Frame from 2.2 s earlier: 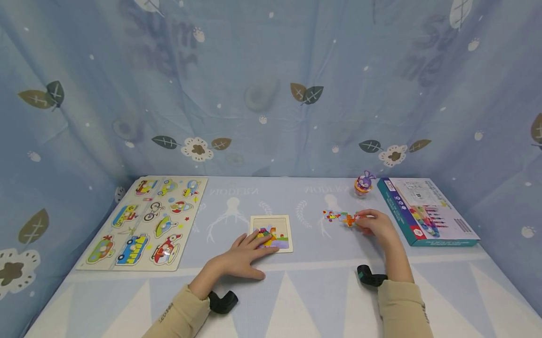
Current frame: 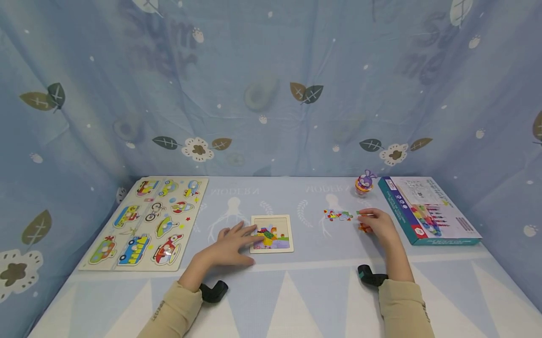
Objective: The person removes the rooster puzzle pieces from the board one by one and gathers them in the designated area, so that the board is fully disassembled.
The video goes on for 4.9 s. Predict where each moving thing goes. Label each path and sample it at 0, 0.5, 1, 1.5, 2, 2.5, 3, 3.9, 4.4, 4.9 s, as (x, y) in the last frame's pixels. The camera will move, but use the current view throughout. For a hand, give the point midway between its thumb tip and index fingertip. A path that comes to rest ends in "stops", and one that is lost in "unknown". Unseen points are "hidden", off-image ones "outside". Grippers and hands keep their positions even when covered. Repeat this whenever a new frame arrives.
green and yellow puzzle piece: (272, 233) (272, 233) (272, 233) (272, 233) (272, 233) (272, 233) (271, 233) (277, 231) (296, 227) (318, 226)
right hand: (357, 215) (348, 213) (334, 212) (311, 213) (292, 216) (279, 219) (268, 233) (278, 222) (296, 219) (318, 216)

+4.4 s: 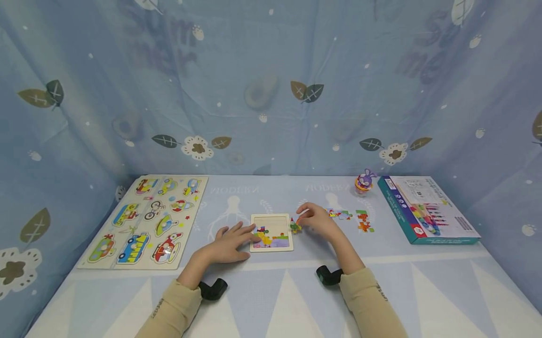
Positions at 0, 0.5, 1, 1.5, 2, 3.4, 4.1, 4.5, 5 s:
green and yellow puzzle piece: (296, 226) (318, 225) (331, 226) (346, 227) stops
right hand: (296, 218) (318, 216) (330, 215) (346, 216) (349, 221) (345, 212) (333, 212) (321, 211) (300, 211)

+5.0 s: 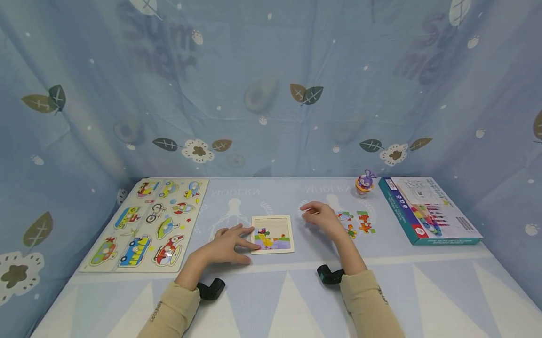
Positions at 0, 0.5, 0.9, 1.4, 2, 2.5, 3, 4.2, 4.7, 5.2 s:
dark purple tail puzzle piece: (263, 232) (263, 232) (263, 232) (263, 232) (263, 231) (269, 229) (284, 226) (328, 226) (332, 228) (333, 229)
right hand: (300, 213) (283, 218) (272, 224) (263, 233) (262, 232) (269, 226) (287, 221) (331, 220) stops

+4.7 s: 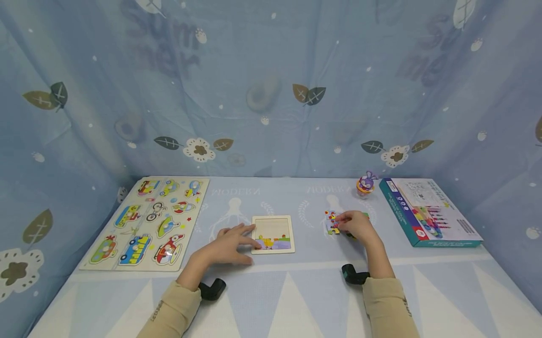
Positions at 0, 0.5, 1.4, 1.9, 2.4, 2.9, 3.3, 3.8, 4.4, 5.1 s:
lavender and green corner puzzle piece: (285, 242) (285, 242) (285, 242) (285, 242) (284, 243) (285, 242) (291, 238) (312, 223) (335, 225) (359, 227)
left hand: (253, 255) (270, 279) unknown
right hand: (335, 224) (335, 223) (295, 229) (284, 240) (283, 244) (285, 239) (290, 232) (310, 218) (334, 217) (360, 222)

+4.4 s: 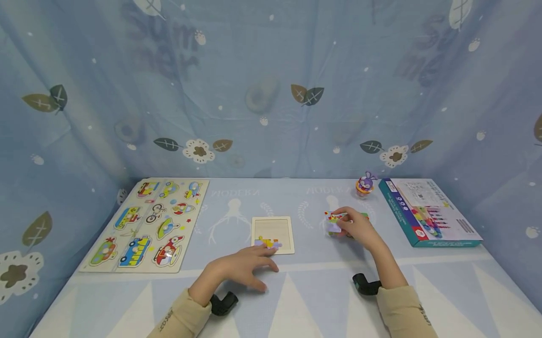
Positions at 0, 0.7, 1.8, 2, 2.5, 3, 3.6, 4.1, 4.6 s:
lavender and green corner puzzle piece: (335, 225) (358, 227) (373, 239) stops
right hand: (334, 217) (359, 223) (374, 237) (376, 240) (376, 240) (364, 230) (353, 228) (339, 226) (323, 226)

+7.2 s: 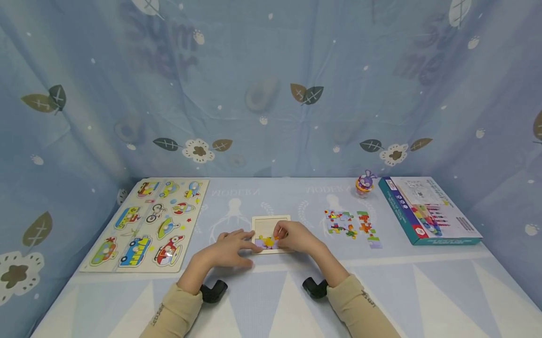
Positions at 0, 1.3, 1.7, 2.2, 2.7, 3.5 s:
yellow and lavender puzzle piece: (270, 242) (309, 230) (325, 226) (337, 222) (351, 235) (354, 243)
right hand: (274, 242) (314, 229) (329, 225) (341, 223) (355, 235) (359, 239)

